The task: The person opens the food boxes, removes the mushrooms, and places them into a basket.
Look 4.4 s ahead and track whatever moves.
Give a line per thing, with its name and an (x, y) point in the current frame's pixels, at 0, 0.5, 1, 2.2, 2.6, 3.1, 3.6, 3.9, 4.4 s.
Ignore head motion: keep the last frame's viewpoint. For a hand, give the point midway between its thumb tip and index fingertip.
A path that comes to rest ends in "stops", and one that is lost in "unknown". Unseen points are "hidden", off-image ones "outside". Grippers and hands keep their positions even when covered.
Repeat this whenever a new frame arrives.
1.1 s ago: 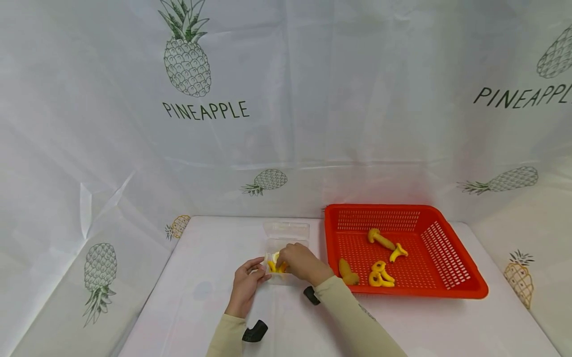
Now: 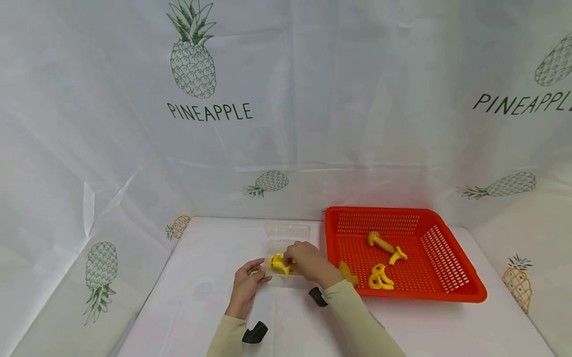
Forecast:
yellow mushroom with white cap: (282, 264) (296, 258) (327, 258) (368, 282) stops
right hand: (288, 273) (305, 268) (338, 270) (369, 276) (342, 280) (297, 276) (277, 267) stops

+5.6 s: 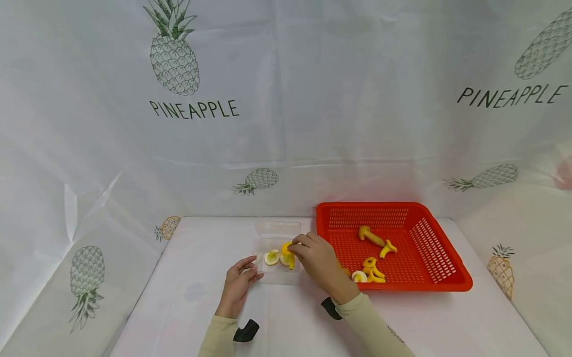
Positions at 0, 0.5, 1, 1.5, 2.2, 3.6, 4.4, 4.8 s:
yellow chanterelle mushroom: (288, 255) (334, 250) (352, 258) (334, 246) stops
yellow mushroom with white cap: (272, 257) (272, 257) (272, 257) (272, 257) (272, 257) (271, 257) (275, 254) (307, 246)
right hand: (292, 256) (341, 253) (358, 259) (353, 262) (296, 265) (275, 259) (282, 253) (317, 248)

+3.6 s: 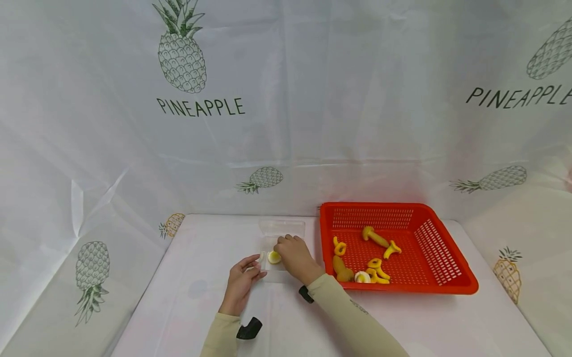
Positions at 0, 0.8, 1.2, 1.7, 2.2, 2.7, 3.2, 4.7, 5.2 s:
yellow mushroom with white cap: (274, 256) (279, 253) (311, 245) (344, 253) (349, 252) stops
yellow mushroom with white cap: (291, 257) (291, 257) (291, 257) (291, 257) (291, 257) (291, 257) (291, 257) (286, 257) (300, 248)
right hand: (279, 258) (286, 252) (321, 247) (356, 255) (358, 258) (312, 261) (291, 258) (291, 261) (308, 253)

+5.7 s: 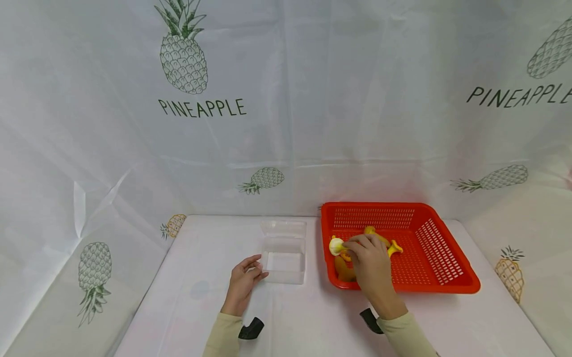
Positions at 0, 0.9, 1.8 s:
yellow mushroom with white cap: (339, 246) (363, 260) (361, 264)
right hand: (349, 252) (375, 267) (367, 269)

